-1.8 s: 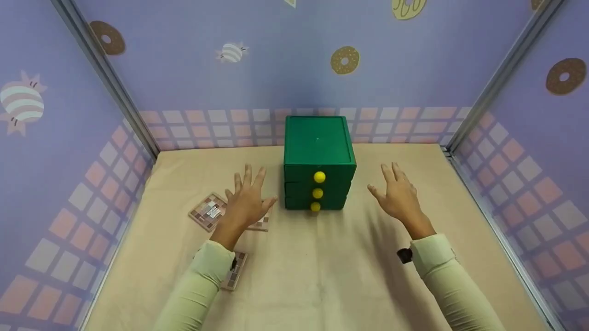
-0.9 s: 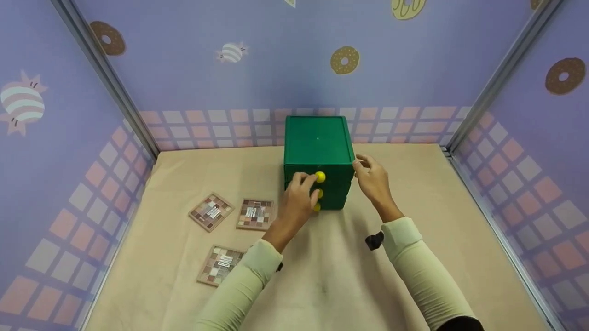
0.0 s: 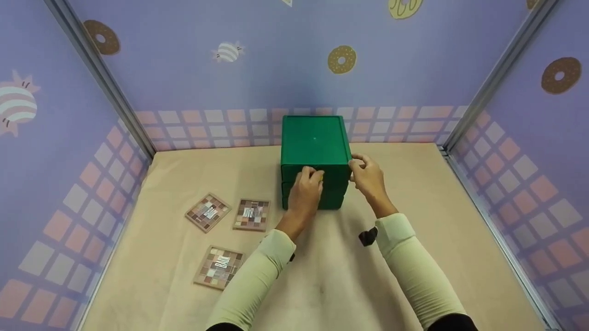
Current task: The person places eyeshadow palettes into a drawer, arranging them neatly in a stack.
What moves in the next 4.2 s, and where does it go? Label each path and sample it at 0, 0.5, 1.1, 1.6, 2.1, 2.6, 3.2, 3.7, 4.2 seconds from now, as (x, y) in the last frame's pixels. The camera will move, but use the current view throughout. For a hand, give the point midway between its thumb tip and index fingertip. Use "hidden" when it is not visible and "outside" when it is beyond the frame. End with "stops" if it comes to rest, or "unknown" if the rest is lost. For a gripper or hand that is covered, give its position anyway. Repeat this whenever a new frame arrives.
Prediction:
green top drawer with yellow knob: (316, 174) (317, 179) (320, 189) (320, 196) stops
square eyeshadow palette with pale shades: (219, 268) (219, 268) (219, 268) (219, 268) (219, 268) (219, 268) (219, 268) (223, 268) (228, 260)
left hand: (320, 173) (321, 181) (323, 199) (325, 216) (323, 219) (256, 195) (235, 242) (231, 252) (235, 245)

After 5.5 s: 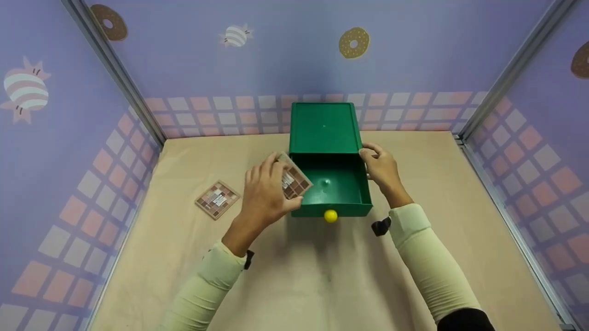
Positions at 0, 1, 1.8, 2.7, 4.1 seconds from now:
square eyeshadow palette with pale shades: (287, 179) (319, 180) (317, 191) stops
left hand: (291, 178) (326, 185) (323, 171) (262, 181) (266, 204)

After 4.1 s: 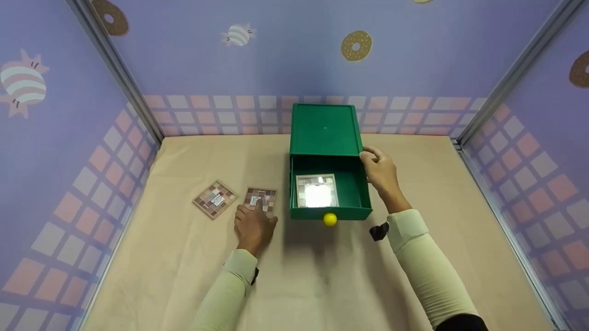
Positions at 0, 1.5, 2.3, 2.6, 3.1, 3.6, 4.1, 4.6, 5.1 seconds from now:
square pink-brown eyeshadow palette: (260, 203) (264, 162) (307, 167) (317, 182) (317, 187) (315, 191) stops
left hand: (264, 205) (266, 170) (299, 179) (307, 189) (311, 188) (294, 172) (253, 168) (222, 190) (216, 202)

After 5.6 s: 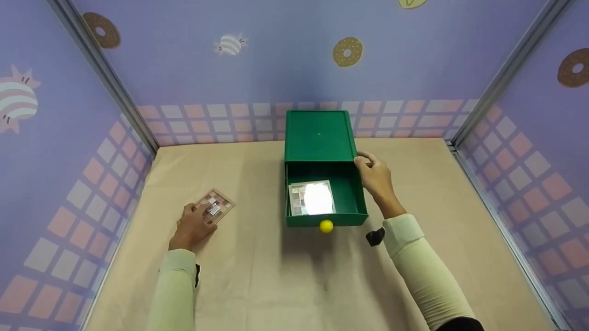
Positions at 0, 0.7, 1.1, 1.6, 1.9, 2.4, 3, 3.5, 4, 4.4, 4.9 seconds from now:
square pink eyeshadow palette: (212, 208) (217, 206) (221, 201) (234, 184) (245, 174) (285, 172) (311, 193) stops
left hand: (209, 211) (213, 208) (216, 202) (229, 189) (240, 182) (273, 183) (304, 196) (303, 194) (307, 193) (328, 220) (331, 225)

